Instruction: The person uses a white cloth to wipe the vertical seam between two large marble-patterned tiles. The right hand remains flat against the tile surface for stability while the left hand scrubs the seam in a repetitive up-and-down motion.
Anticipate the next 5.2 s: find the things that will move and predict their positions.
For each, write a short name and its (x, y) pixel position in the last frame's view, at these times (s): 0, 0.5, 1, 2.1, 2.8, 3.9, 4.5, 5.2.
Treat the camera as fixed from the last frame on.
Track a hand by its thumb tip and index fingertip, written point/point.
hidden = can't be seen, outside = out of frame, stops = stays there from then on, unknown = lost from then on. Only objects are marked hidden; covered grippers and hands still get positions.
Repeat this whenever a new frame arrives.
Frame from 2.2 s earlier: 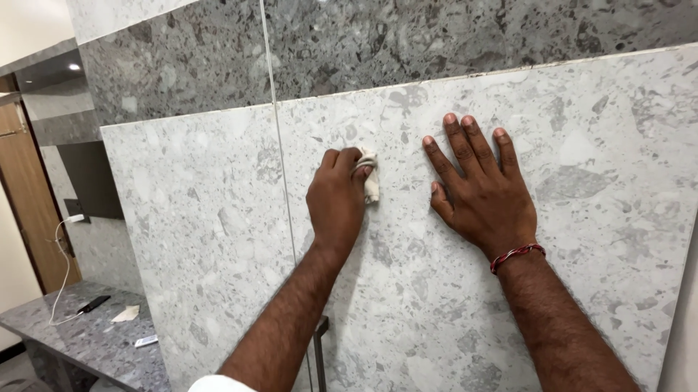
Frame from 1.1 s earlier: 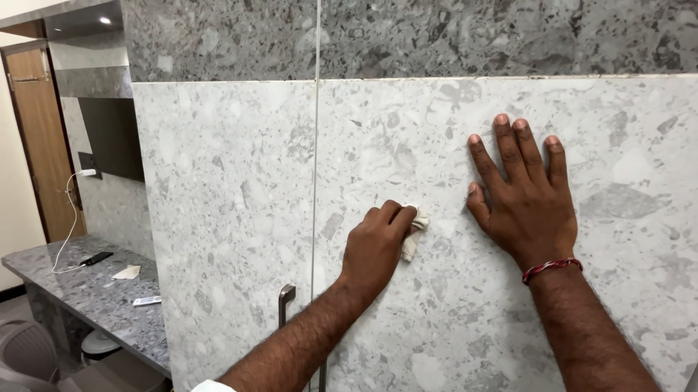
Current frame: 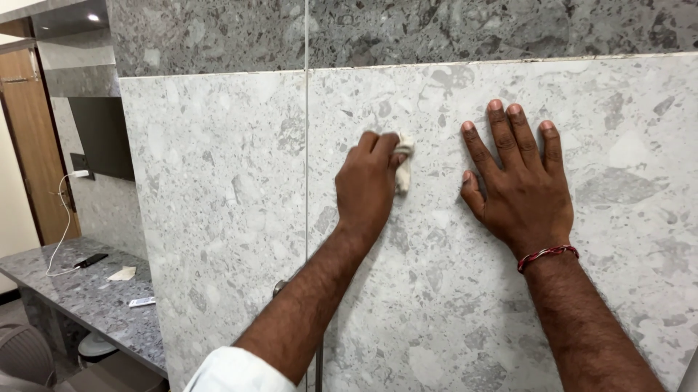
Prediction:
small white cloth: (402, 162) (405, 219) (410, 222) (404, 155) (407, 186) (409, 184) (410, 159) (405, 155)
left hand: (404, 156)/(396, 142) (411, 211)/(406, 198) (411, 220)/(408, 207) (405, 151)/(400, 135) (409, 182)/(404, 167) (409, 182)/(402, 166) (409, 153)/(403, 138) (407, 148)/(398, 135)

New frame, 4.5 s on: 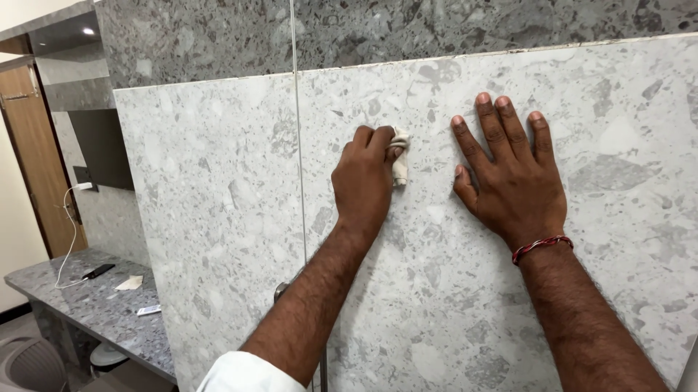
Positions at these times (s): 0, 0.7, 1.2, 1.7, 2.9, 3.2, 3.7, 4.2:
small white cloth: (399, 156) (394, 152) (403, 221) (397, 158) (406, 225) (399, 159) (414, 220) (395, 154)
left hand: (398, 149)/(391, 135) (396, 145)/(387, 132) (401, 218)/(399, 203) (398, 152)/(391, 138) (407, 221)/(402, 206) (401, 152)/(392, 138) (413, 216)/(408, 202) (395, 147)/(386, 134)

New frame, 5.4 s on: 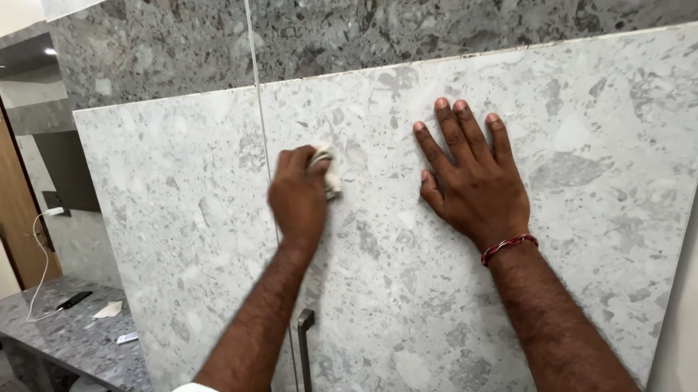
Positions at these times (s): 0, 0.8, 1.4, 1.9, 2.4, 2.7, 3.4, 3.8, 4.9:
small white cloth: (329, 172) (341, 174) (357, 170) (396, 164) (332, 172) (358, 169) (320, 183) (389, 163) (403, 161)
left hand: (323, 161)/(316, 153) (337, 164)/(330, 156) (356, 161)/(348, 150) (391, 154)/(386, 143) (328, 164)/(319, 155) (357, 156)/(350, 149) (315, 172)/(306, 163) (385, 155)/(376, 143) (402, 151)/(393, 138)

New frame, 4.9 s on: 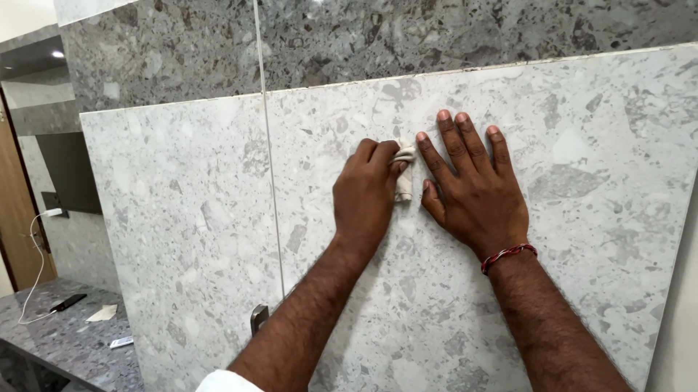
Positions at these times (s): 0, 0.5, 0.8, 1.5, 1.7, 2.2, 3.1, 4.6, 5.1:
small white cloth: (404, 172) (332, 187) (359, 185) (349, 183) (329, 191) (393, 181) (395, 176) (336, 192) (404, 178)
left hand: (403, 163)/(394, 150) (329, 178)/(320, 167) (357, 171)/(350, 163) (350, 175)/(341, 163) (328, 182)/(318, 170) (395, 171)/(386, 156) (397, 164)/(388, 154) (334, 183)/(326, 170) (401, 168)/(393, 158)

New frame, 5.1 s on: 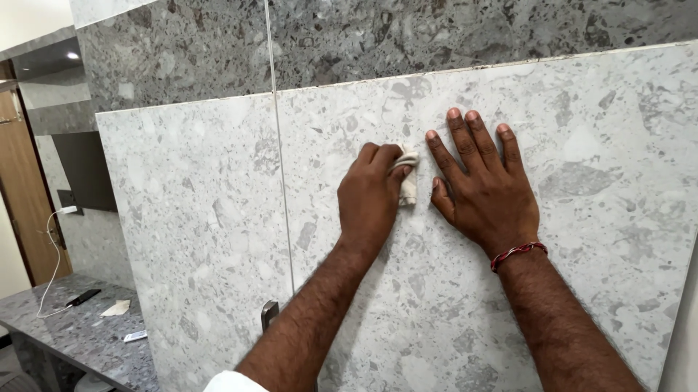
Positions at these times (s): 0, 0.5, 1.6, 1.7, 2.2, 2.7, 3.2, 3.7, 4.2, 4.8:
small white cloth: (408, 177) (337, 192) (359, 188) (385, 183) (336, 202) (418, 185) (332, 202) (407, 185) (330, 206) (386, 200)
left hand: (405, 167)/(397, 157) (334, 184)/(326, 173) (353, 179)/(346, 170) (383, 174)/(377, 162) (333, 193)/(326, 184) (418, 178)/(410, 164) (332, 196)/(325, 185) (410, 181)/(402, 166) (328, 199)/(321, 189) (395, 194)/(388, 183)

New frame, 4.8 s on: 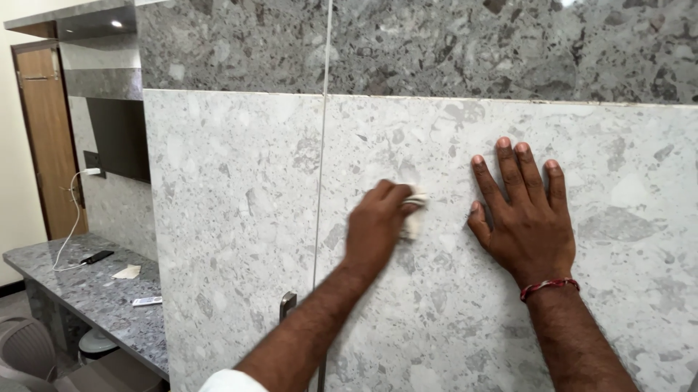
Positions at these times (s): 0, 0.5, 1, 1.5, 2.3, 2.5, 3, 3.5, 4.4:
small white cloth: (413, 212) (378, 205) (412, 210) (394, 201) (364, 216) (397, 206) (395, 211) (421, 205) (382, 211)
left hand: (423, 208)/(418, 196) (377, 199)/(370, 189) (417, 206)/(412, 192) (396, 194)/(391, 184) (364, 208)/(358, 196) (396, 197)/(391, 186) (399, 207)/(394, 194) (424, 197)/(418, 186) (380, 205)/(374, 194)

